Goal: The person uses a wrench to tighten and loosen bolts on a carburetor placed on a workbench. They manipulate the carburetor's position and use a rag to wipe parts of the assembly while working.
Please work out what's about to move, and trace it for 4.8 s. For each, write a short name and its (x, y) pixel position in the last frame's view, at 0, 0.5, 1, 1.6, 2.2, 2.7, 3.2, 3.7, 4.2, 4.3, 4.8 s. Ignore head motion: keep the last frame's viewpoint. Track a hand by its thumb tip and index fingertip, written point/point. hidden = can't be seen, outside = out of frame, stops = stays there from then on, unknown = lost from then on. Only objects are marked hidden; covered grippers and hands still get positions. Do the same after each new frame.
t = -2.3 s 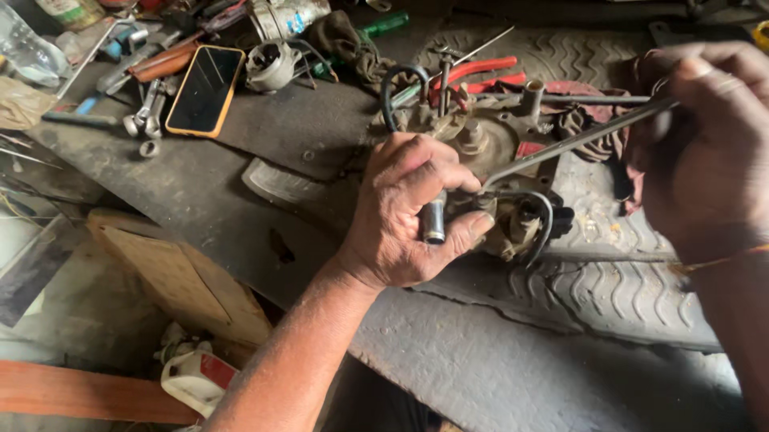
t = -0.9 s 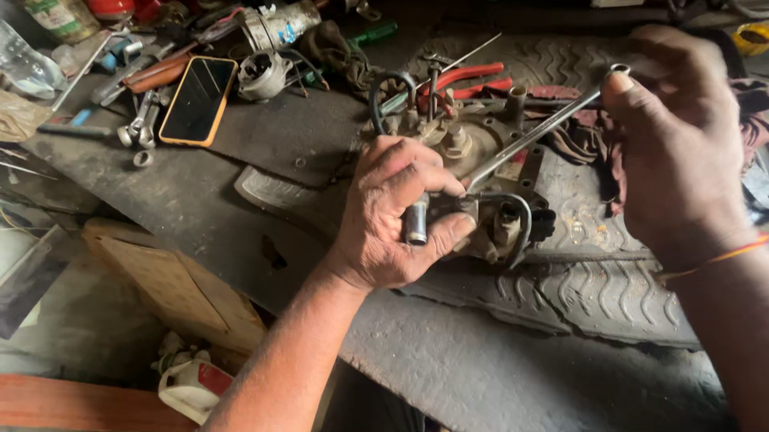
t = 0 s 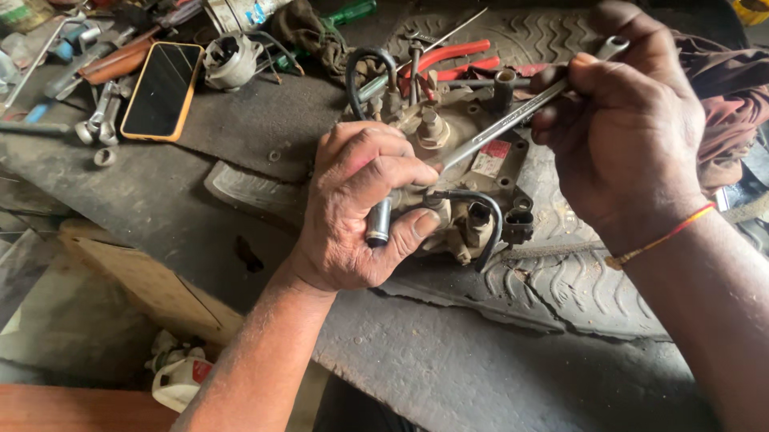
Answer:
silver ring wrench: (526, 110) (560, 138) (513, 125) (507, 117) (515, 116) (509, 119) (611, 94) (611, 92) (613, 91) (629, 126) (559, 86)
left hand: (444, 220)/(427, 177) (444, 214)/(424, 178) (439, 219)/(422, 181) (441, 218)/(424, 182) (442, 214)/(424, 180) (442, 215)/(425, 179) (445, 221)/(427, 143) (441, 221)/(484, 158) (455, 217)/(496, 152) (450, 217)/(494, 159) (452, 224)/(490, 170)
right hand: (585, 62)/(602, 10) (664, 101)/(677, 112) (598, 55)/(606, 51) (682, 40)/(656, 21) (637, 73)/(672, 27) (564, 77)/(558, 73) (680, 37)/(710, 16) (678, 55)/(708, 53) (682, 51)/(699, 63) (705, 82)/(716, 86) (612, 55)/(602, 67)

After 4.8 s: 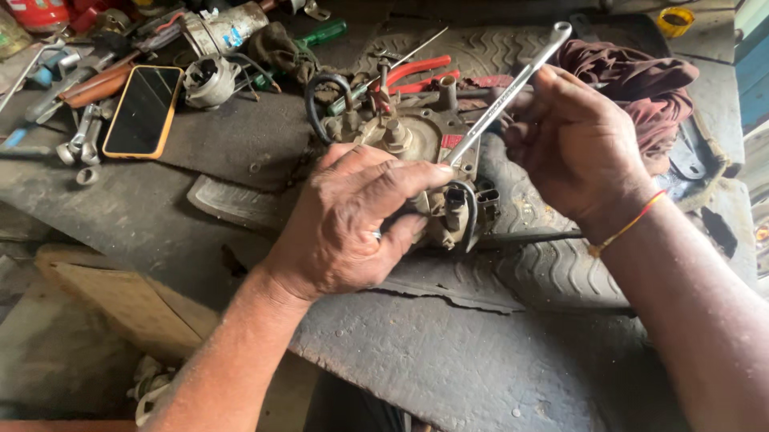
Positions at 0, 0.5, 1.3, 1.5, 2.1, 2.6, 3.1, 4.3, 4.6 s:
silver ring wrench: (506, 97) (510, 107) (538, 127) (535, 129) stops
metal carburetor with black hoses: (402, 162) (414, 185) stops
left hand: (417, 223)/(443, 170) (409, 179)/(430, 152) (447, 178)/(435, 166) (436, 170)/(435, 172) (454, 196)/(443, 168) (473, 193)/(438, 168) (476, 193)/(444, 165) (456, 202)/(444, 173) (453, 197)/(445, 177)
right hand: (547, 69)/(540, 80) (534, 73)/(519, 72) (540, 99)/(538, 85) (535, 103)/(537, 91) (533, 105)/(535, 87) stops

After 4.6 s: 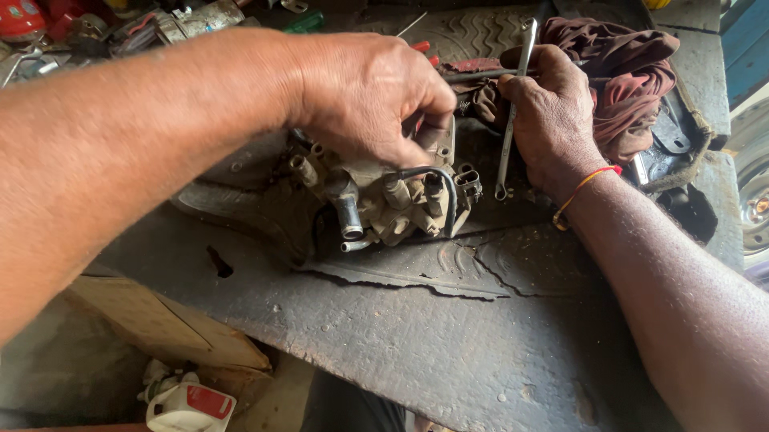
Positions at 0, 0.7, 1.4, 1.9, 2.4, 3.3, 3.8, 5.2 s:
silver ring wrench: (514, 108) (516, 111) (512, 110) (509, 108) (513, 108) (500, 126) (562, 40) (437, 141)
metal carburetor with black hoses: (382, 168) (382, 168) (382, 168) (382, 168) (382, 168) (376, 155) (360, 151) (346, 157)
left hand: (424, 178)/(416, 159) (415, 171)/(425, 158) (410, 171)/(423, 158) (353, 83)/(341, 75) (252, 157)/(225, 122) (326, 213)/(308, 101) (362, 237)/(322, 127) (345, 225)/(324, 171)
right hand: (506, 78)/(507, 62) (506, 81)/(510, 65) (502, 84)/(506, 67) (495, 81)/(499, 63) (496, 79)/(500, 60) (478, 89)/(461, 77) outside/(585, 12) (495, 136)/(505, 92)

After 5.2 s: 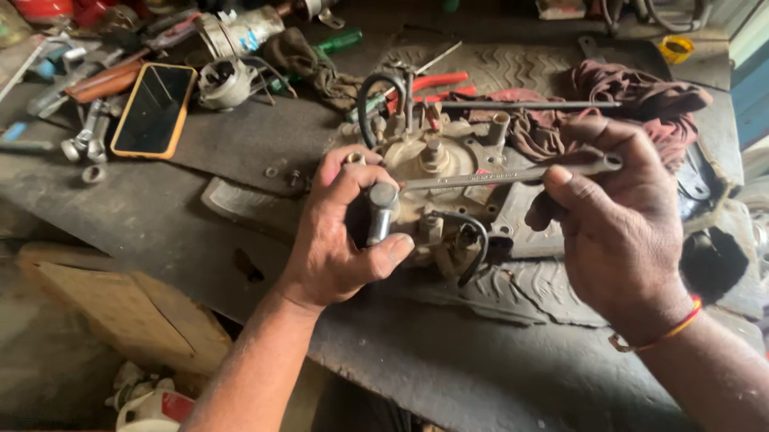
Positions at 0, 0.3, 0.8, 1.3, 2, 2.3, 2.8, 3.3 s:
silver ring wrench: (507, 175) (516, 138) (521, 154) (500, 156) (488, 171) (444, 224) (497, 173) (492, 171)
metal carburetor with black hoses: (433, 182) (443, 182) (450, 182) (444, 183) (440, 185) (444, 184) (443, 183) (437, 180)
left hand: (406, 245)/(388, 189) (415, 248)/(393, 174) (424, 250)/(395, 150) (426, 255)/(386, 146) (423, 250)/(391, 148) (424, 248)/(389, 159) (423, 249)/(390, 161) (391, 254)/(359, 131)
right hand: (569, 178)/(581, 139) (572, 70)/(568, 53) (598, 86)/(593, 76) (543, 121)/(535, 116) (529, 173)/(521, 157) (428, 332)/(424, 272) (530, 165)/(544, 143) (527, 170)/(512, 163)

